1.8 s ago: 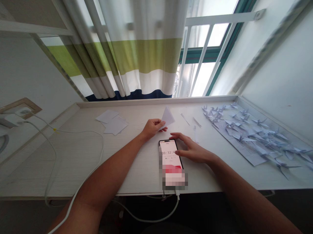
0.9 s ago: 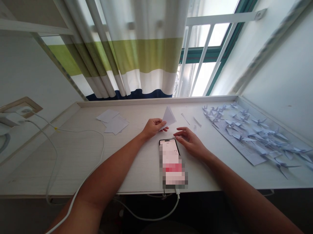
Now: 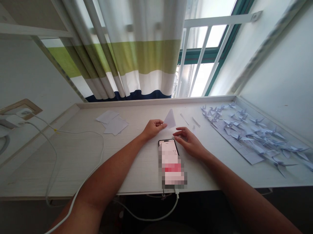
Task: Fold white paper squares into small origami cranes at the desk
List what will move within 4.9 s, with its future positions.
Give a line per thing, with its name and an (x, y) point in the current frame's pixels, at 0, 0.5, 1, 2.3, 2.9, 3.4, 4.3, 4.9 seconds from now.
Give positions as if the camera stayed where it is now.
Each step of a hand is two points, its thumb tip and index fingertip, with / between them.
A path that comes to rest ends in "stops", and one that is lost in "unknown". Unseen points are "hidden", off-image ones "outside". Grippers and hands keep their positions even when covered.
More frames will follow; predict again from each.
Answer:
folded white paper square: (170, 119) (172, 122) (174, 125) (174, 128) (174, 128) (174, 128) (174, 124) (183, 121)
left hand: (168, 125)/(166, 126) (169, 127)/(166, 129) (171, 129)/(168, 134) (171, 128)/(173, 131) (171, 130)/(170, 134) (171, 129)/(172, 131) (172, 128)/(171, 132) (182, 125)/(179, 129)
right hand: (175, 137)/(176, 130) (169, 117)/(171, 122) (173, 118)/(173, 121) (173, 116)/(170, 122) (175, 115)/(169, 119) (171, 119)/(169, 123) (170, 122)/(169, 125) (179, 119)/(180, 124)

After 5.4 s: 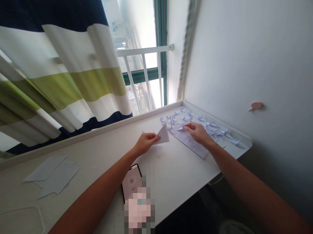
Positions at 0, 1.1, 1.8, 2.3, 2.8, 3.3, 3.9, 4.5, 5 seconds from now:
folded white paper square: (163, 135) (136, 142) (137, 144) (137, 144) (124, 152) (124, 154) (123, 154) (118, 151) (118, 151)
left hand: (161, 136)/(162, 139) (133, 146)/(135, 148) (134, 148)/(136, 150) (134, 148)/(135, 150) (123, 155)/(125, 157) (120, 158)/(124, 159) (120, 158)/(124, 159) (116, 155)/(119, 153) (116, 156)/(119, 154)
right hand: (184, 127)/(184, 128) (132, 151)/(134, 147) unknown

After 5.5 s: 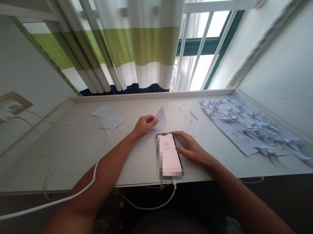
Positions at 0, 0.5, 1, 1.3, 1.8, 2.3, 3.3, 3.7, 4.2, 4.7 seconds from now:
folded white paper square: (161, 118) (162, 118) (164, 122) (165, 122) (166, 121) (168, 120) stops
left hand: (160, 120)/(159, 120) (161, 120)/(160, 121) (163, 122)/(162, 123) (163, 122)/(162, 125) (163, 122)/(161, 125) (161, 119)/(159, 123) (164, 122)/(162, 127) stops
right hand: (177, 146)/(171, 133) (176, 144)/(172, 132) (168, 114)/(166, 113) (167, 116)/(167, 119) (168, 115)/(168, 119) (171, 113)/(172, 117) (166, 118)/(166, 120) (165, 118)/(164, 121) (172, 111)/(171, 119) (171, 112)/(169, 115)

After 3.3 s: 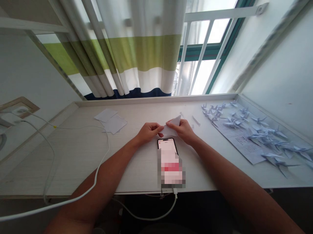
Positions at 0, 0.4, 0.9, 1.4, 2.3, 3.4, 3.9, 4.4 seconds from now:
folded white paper square: (171, 127) (171, 127) (169, 128) (170, 127) (167, 124) (172, 128) (172, 128) (165, 117)
left hand: (165, 128)/(163, 132) (165, 127)/(164, 131) (164, 126)/(162, 130) (165, 127)/(163, 130) (164, 127)/(163, 133) (167, 131)/(167, 136) (167, 130)/(167, 134) (162, 121)/(161, 127)
right hand: (167, 123)/(167, 125) (165, 124)/(165, 126) (173, 116)/(172, 124) (171, 117)/(170, 120) (167, 121)/(169, 126) (172, 115)/(169, 120) (176, 112)/(169, 119) (169, 120)/(168, 125)

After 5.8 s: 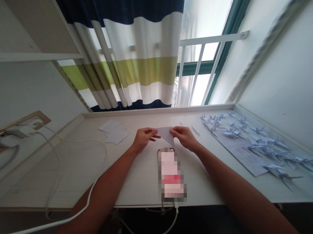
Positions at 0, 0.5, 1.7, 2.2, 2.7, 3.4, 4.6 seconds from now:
left hand: (159, 129)/(159, 131) (159, 129)/(158, 130) (154, 124)/(159, 133) (161, 131)/(163, 137) (162, 132)/(163, 131) (161, 133)/(163, 133) (164, 135)/(164, 138)
right hand: (169, 130)/(169, 134) (169, 131)/(167, 133) (165, 138)/(169, 143) (168, 132)/(167, 134) (169, 131)/(167, 130) (170, 130)/(169, 132) (170, 128)/(167, 133)

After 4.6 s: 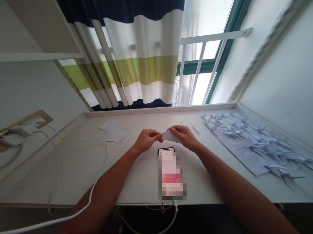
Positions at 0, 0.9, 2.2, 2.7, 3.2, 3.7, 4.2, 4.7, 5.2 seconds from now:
folded white paper square: (170, 136) (169, 138) (168, 138) (168, 135) (166, 133) stops
left hand: (164, 135)/(164, 137) (164, 136)/(163, 138) (162, 132)/(161, 130) (162, 132)/(163, 128) (162, 132)/(161, 128) (160, 131)/(160, 127) (161, 130)/(161, 129) stops
right hand: (170, 128)/(167, 132) (164, 134)/(164, 135) (167, 130)/(168, 132) stops

